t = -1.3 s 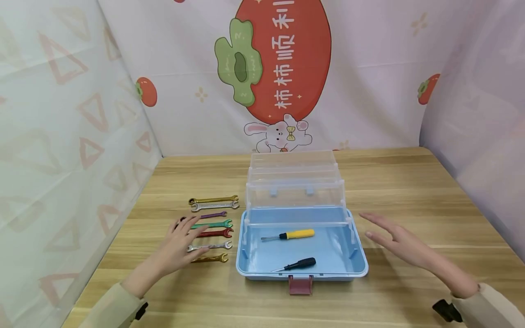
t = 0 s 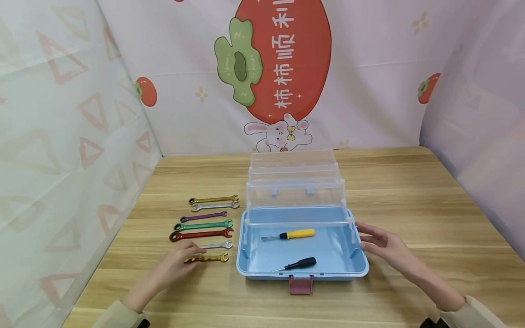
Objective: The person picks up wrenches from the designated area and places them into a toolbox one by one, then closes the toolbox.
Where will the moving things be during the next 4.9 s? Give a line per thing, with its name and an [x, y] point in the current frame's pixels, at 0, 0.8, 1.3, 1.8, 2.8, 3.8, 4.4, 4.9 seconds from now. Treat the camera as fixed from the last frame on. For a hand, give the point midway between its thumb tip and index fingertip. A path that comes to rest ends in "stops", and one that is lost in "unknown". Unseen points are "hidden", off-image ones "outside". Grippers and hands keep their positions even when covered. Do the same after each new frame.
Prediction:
gold ratchet wrench: [203, 259] [203, 258] [203, 258] [203, 260] [208, 246] [227, 215] [248, 205] [268, 202]
left hand: [202, 260] [203, 261] [203, 260] [202, 264] [207, 249] [227, 220] [249, 208] [270, 205]

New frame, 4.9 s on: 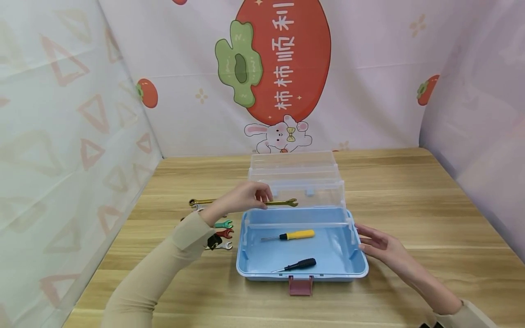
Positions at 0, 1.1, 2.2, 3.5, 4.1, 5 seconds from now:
gold ratchet wrench: [268, 203] [296, 204] stops
left hand: [270, 206] [299, 207] [300, 208] [299, 204] [287, 203] [258, 205]

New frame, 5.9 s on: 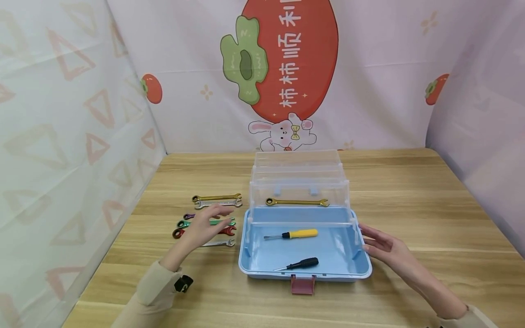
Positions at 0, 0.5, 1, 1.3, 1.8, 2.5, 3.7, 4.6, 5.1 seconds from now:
left hand: [231, 218] [221, 228] [215, 239] [213, 244] [212, 247] [211, 246] [210, 247] [209, 246] [206, 242]

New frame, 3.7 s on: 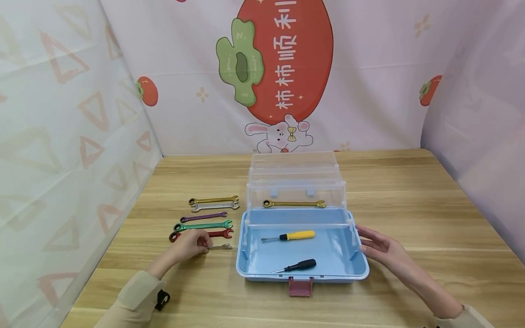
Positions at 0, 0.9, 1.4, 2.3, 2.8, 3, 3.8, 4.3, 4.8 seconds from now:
silver wrench: [209, 248] [208, 246] [207, 241] [212, 222] [220, 214] [224, 211] [252, 200] [271, 197] [280, 201]
left hand: [207, 250] [206, 249] [203, 245] [210, 227] [220, 218] [225, 215] [252, 203] [269, 201] [278, 205]

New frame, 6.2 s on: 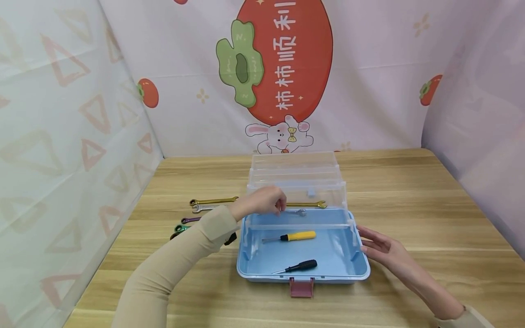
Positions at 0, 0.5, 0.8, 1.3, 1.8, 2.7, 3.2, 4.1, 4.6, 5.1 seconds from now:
left hand: [281, 216] [281, 214] [281, 213] [282, 212] [282, 212] [273, 210] [255, 210] [230, 223] [218, 232] [211, 236]

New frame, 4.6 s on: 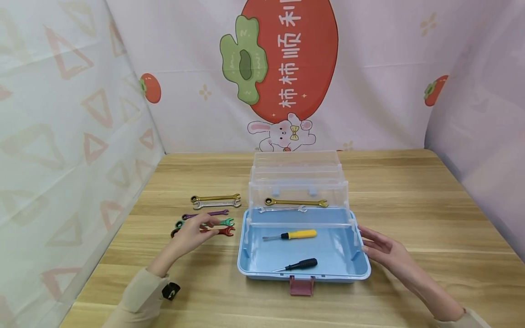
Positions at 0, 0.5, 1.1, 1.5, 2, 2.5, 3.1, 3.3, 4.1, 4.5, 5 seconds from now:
red ratchet wrench: [204, 231] [204, 231] [203, 232] [203, 231] [202, 231] [203, 231] [202, 235] [203, 234] [205, 232] [208, 226] [218, 219]
left hand: [219, 229] [212, 233] [210, 233] [210, 234] [210, 234] [210, 234] [208, 238] [208, 238] [207, 235] [211, 232] [220, 224]

